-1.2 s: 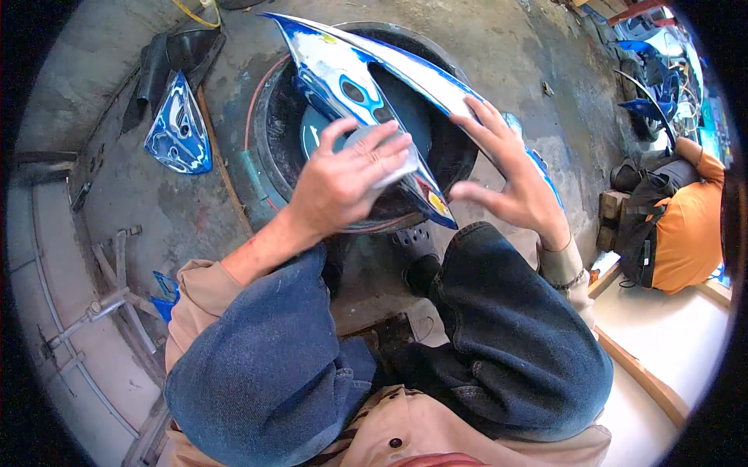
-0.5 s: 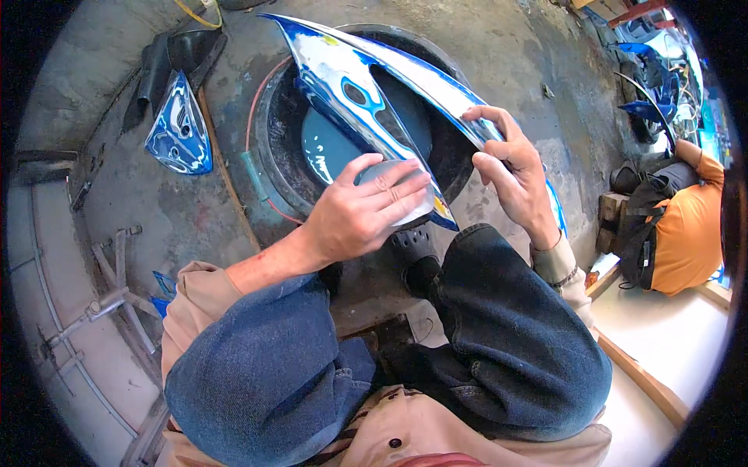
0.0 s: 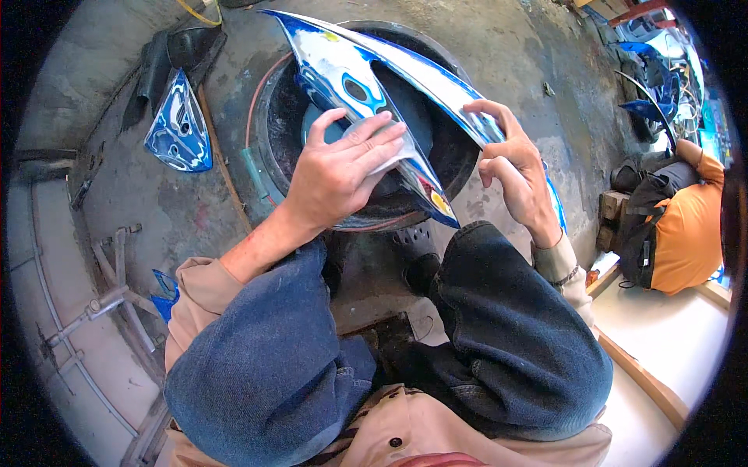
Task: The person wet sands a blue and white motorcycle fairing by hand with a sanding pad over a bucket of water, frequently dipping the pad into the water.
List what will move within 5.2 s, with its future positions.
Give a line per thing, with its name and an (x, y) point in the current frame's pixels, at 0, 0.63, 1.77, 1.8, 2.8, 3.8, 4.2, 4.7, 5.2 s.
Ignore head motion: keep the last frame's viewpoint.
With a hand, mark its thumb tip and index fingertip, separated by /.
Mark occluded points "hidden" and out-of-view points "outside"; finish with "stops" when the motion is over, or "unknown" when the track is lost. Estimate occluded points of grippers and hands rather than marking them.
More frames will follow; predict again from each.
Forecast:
grey sanding pad: (383, 146) (400, 170) (384, 143) (373, 124) (429, 207) (352, 94) (342, 88) (392, 153) (366, 105)
left hand: (385, 172)/(412, 155) (392, 179)/(419, 168) (384, 171)/(411, 156) (374, 155)/(400, 138) (418, 213)/(437, 209) (366, 128)/(389, 113) (360, 119)/(381, 101) (382, 166)/(410, 153) (366, 128)/(384, 109)
right hand: (485, 171)/(490, 182) (469, 164)/(476, 174) (490, 174)/(486, 171) (489, 174)/(484, 172) (490, 166)/(484, 169) (498, 167)/(486, 169) (494, 170)/(472, 147) (442, 211)/(455, 118) (441, 213)/(462, 112)

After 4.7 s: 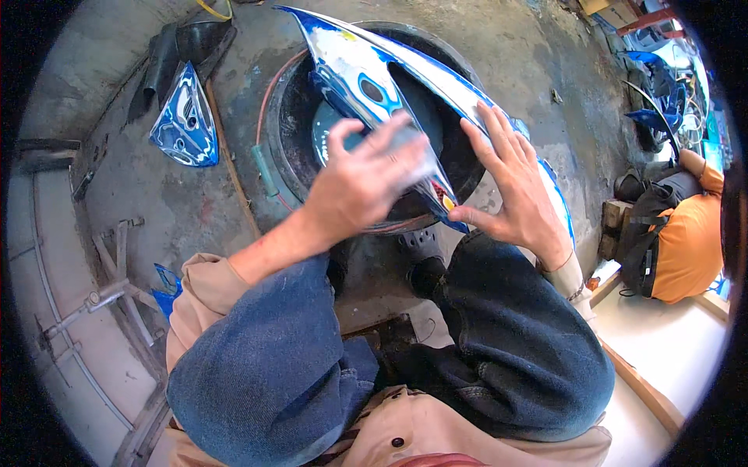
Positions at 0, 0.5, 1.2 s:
grey sanding pad: (403, 155) (379, 106) (426, 181)
left hand: (393, 168)/(421, 156) (378, 130)/(397, 111) (415, 196)/(439, 183)
right hand: (451, 215)/(467, 123) (450, 217)/(473, 117) (463, 242)/(471, 116)

